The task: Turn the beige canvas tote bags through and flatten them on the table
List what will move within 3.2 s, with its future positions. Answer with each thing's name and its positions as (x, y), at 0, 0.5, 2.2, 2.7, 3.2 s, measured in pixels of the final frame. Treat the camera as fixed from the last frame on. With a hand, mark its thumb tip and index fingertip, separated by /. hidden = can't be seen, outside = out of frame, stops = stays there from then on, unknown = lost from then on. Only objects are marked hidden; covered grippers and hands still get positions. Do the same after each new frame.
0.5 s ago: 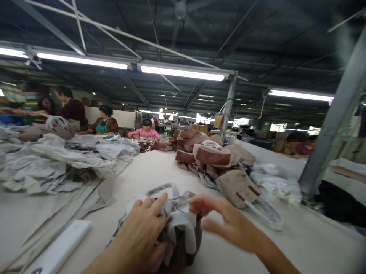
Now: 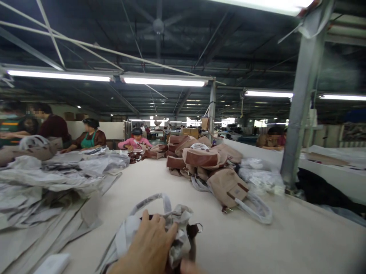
beige canvas tote bag with brown trim: (160, 247) (167, 258) hidden (184, 246) (183, 245)
crumpled white stuffing paper: (157, 232) (156, 240) hidden (187, 220) (176, 219)
left hand: (170, 268)/(176, 226) (159, 240)/(174, 241) unknown

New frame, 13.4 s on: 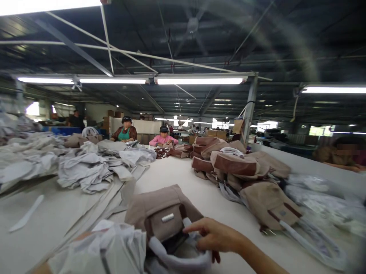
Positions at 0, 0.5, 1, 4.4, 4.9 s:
beige canvas tote bag with brown trim: (165, 221) (156, 226) (165, 242) (221, 210) (205, 210)
crumpled white stuffing paper: hidden hidden (120, 261) (209, 238) (232, 236)
right hand: (204, 248)/(182, 231) outside (163, 183)/(162, 195) (215, 247)/(209, 242) (233, 235)/(226, 230)

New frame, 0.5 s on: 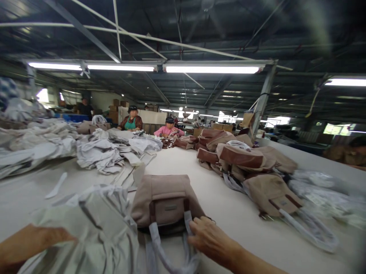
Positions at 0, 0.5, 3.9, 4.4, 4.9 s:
beige canvas tote bag with brown trim: (166, 204) (179, 212) (226, 194) (211, 193) (182, 191)
crumpled white stuffing paper: hidden (142, 222) (214, 216) (234, 216) (184, 194)
right hand: (197, 242)/(195, 249) (177, 165)/(175, 176) (219, 222)/(214, 219) (236, 214)/(229, 211) (188, 186)/(189, 190)

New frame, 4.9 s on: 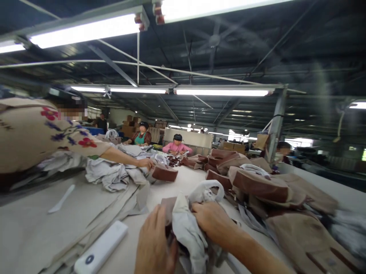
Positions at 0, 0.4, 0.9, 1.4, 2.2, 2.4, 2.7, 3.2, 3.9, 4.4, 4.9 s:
beige canvas tote bag with brown trim: (189, 225) (187, 221) (190, 243) (196, 260) outside outside outside outside (212, 273) (209, 263) outside
crumpled white stuffing paper: (192, 228) (198, 225) (184, 236) (192, 260) (221, 258) (223, 271) (229, 271) (225, 270) (219, 269) (209, 266) (230, 272)
left hand: (171, 237)/(165, 211) (188, 215)/(190, 213) unknown
right hand: (196, 219)/(197, 225) (202, 217)/(197, 215) (189, 221)/(177, 205) (201, 266)/(189, 256) (201, 243)/(202, 252) (212, 265)/(196, 240) outside unknown

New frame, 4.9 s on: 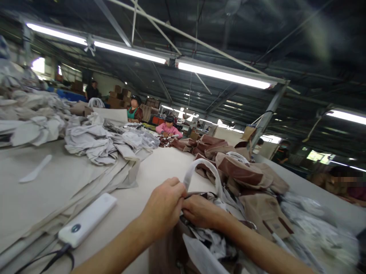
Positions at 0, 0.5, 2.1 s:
beige canvas tote bag with brown trim: (194, 240) (211, 246) (199, 228)
crumpled white stuffing paper: (212, 236) (216, 244) (215, 243)
left hand: (176, 197)/(182, 201) (194, 245)/(186, 236) (217, 242)/(216, 220)
right hand: (183, 212)/(180, 215) (213, 247)/(192, 220) (217, 232)/(209, 226)

